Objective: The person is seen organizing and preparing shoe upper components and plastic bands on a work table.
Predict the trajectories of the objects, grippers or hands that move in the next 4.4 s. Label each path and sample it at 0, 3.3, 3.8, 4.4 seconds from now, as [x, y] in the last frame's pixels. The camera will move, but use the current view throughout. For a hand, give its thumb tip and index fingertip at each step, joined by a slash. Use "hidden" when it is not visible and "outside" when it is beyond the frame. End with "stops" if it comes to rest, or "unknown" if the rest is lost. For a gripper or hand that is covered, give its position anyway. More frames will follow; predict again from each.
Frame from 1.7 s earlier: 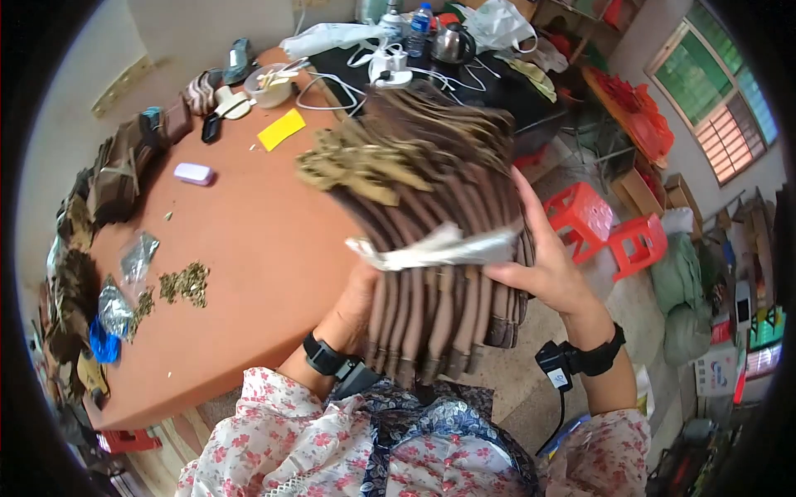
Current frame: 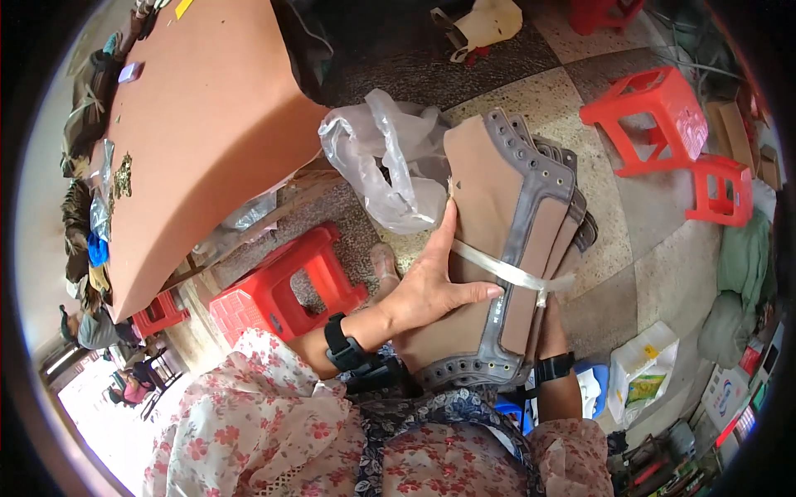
large translucent plastic bag: [388, 162] [341, 197] [352, 203] [369, 192]
left hand: [493, 292]/[447, 202] [308, 230]/[292, 199] [317, 285]/[321, 278] [333, 267]/[333, 257]

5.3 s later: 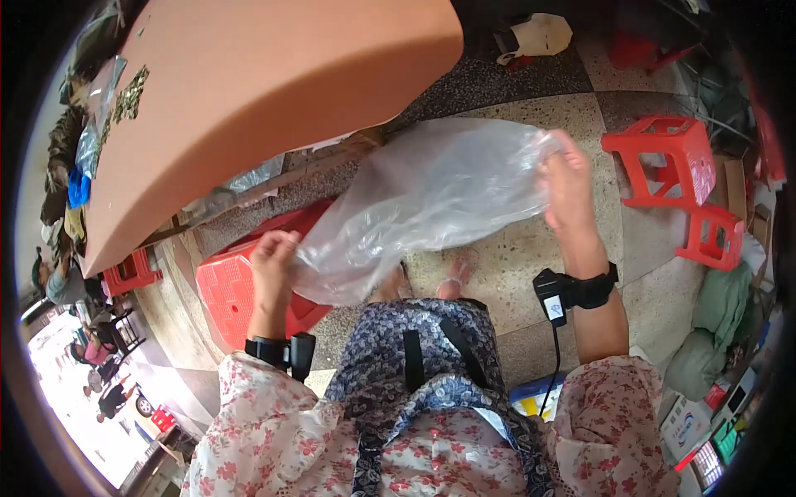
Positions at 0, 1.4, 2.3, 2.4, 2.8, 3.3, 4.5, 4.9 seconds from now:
tied bundle of brown shoe uppers: hidden [459, 180] [440, 214] [438, 218] [451, 213] [469, 207] [493, 155] [497, 155]
large translucent plastic bag: [429, 199] [445, 200] [441, 205] [439, 209] [451, 222] [482, 205] [492, 167] [496, 148]
left hand: [300, 239]/[299, 241] [325, 208]/[333, 223] [346, 246]/[333, 239] [357, 251]/[334, 248] [394, 241]/[394, 247] [383, 228]/[390, 226] [418, 124]/[420, 125] [464, 175]/[467, 142]
right hand: [538, 149]/[528, 148] [546, 204]/[546, 214] [481, 192]/[471, 187] [483, 194]/[473, 193] [493, 222]/[490, 227] [611, 156]/[604, 165] [604, 177]/[592, 189] [608, 166]/[600, 173]

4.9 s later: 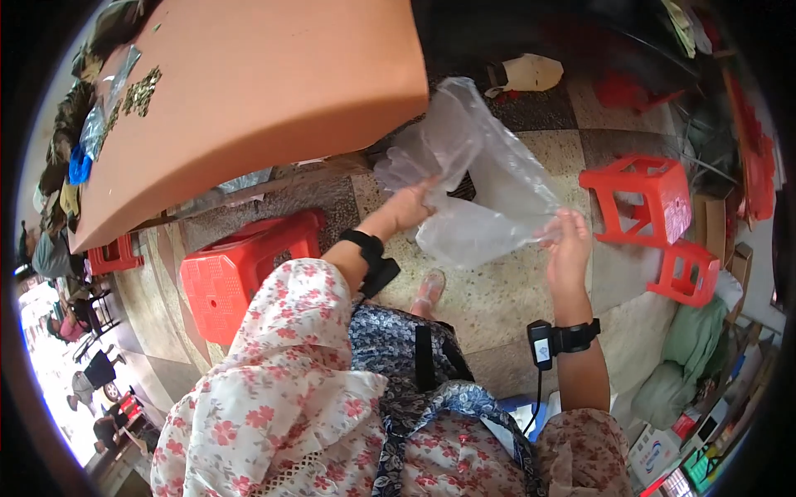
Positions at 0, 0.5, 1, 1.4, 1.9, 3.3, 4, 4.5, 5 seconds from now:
large translucent plastic bag: [466, 180] [452, 176] [450, 187] [450, 187] [450, 187] [450, 187] [450, 187] [450, 187] hidden
left hand: [430, 204]/[437, 175] [279, 244]/[278, 218] [139, 206]/[120, 186] [159, 195]/[138, 164] [159, 200]/[141, 168] [79, 151]/[74, 147] [101, 193]/[94, 188] stops
right hand: [560, 208]/[552, 213] [478, 164]/[488, 146] [465, 83]/[476, 53] [360, 112]/[353, 63] [358, 121]/[355, 73] [382, 70]/[394, 42] [233, 77]/[242, 53] [230, 85]/[235, 63] [229, 91]/[234, 68]

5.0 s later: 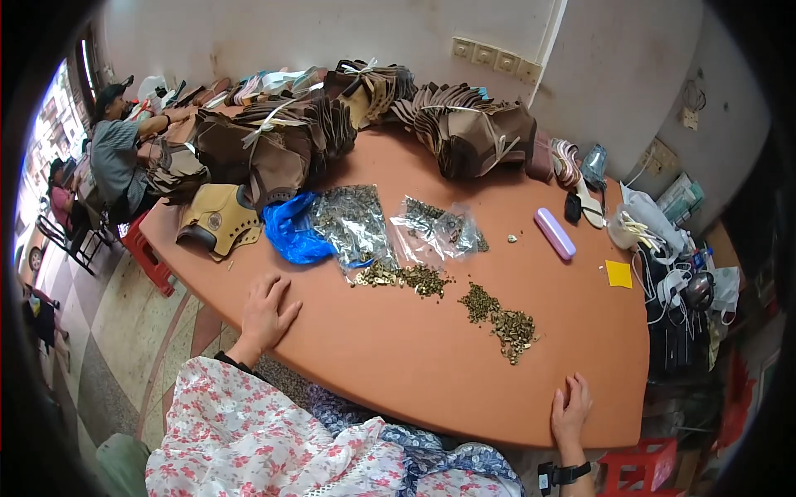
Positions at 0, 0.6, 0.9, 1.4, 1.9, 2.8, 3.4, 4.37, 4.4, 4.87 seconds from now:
thick stack of brown shoe uppers: [276, 143] [276, 143] [276, 143] [273, 144] [272, 140] [439, 115] [608, 316] [598, 311] stops
white plastic band: [265, 124] [265, 124] [265, 124] [264, 131] [256, 127] [384, 99] [624, 307] [620, 309] [620, 309] [610, 306]
left hand: [296, 305]/[285, 282] [295, 307]/[290, 280] [267, 208]/[263, 187] [261, 162]/[259, 179] [259, 160]/[265, 168] [404, 168]/[397, 149] [583, 355]/[570, 318] [473, 411]/[486, 376] stops
right hand: [560, 394]/[570, 380] [498, 209]/[499, 208] [380, 160]/[396, 151] [334, 122]/[360, 118] [320, 147]/[326, 128] [543, 183]/[556, 139] [636, 385]/[648, 369] [625, 331]/[632, 322] [625, 327]/[632, 317] [626, 316]/[626, 310]

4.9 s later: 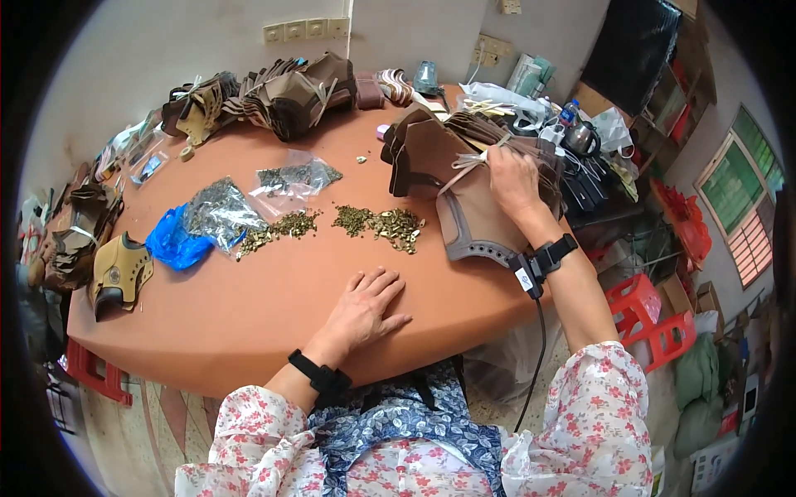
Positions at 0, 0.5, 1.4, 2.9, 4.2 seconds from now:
left hand: [406, 318]/[400, 281] [408, 317]/[401, 281] [460, 224]/[461, 177] [468, 194]/[466, 170] [463, 190]/[449, 169]
right hand: [497, 162]/[494, 158] [488, 160]/[489, 153] [475, 194]/[477, 191] [472, 210]/[471, 209] [494, 167]/[486, 160]

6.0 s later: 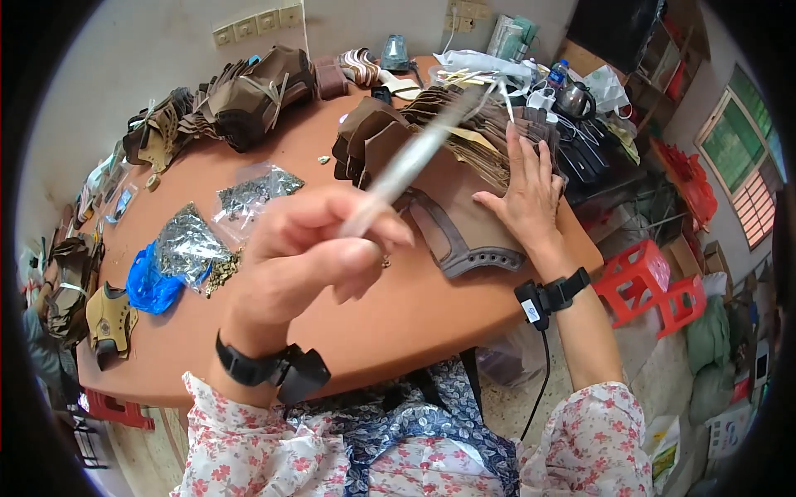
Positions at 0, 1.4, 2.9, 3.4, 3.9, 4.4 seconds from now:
thick stack of brown shoe uppers: [454, 174] [454, 174] [436, 176] [396, 151] [335, 128] [339, 126]
white plastic band: [410, 162] [107, 354] [389, 246] [377, 231] [296, 184] [275, 164]

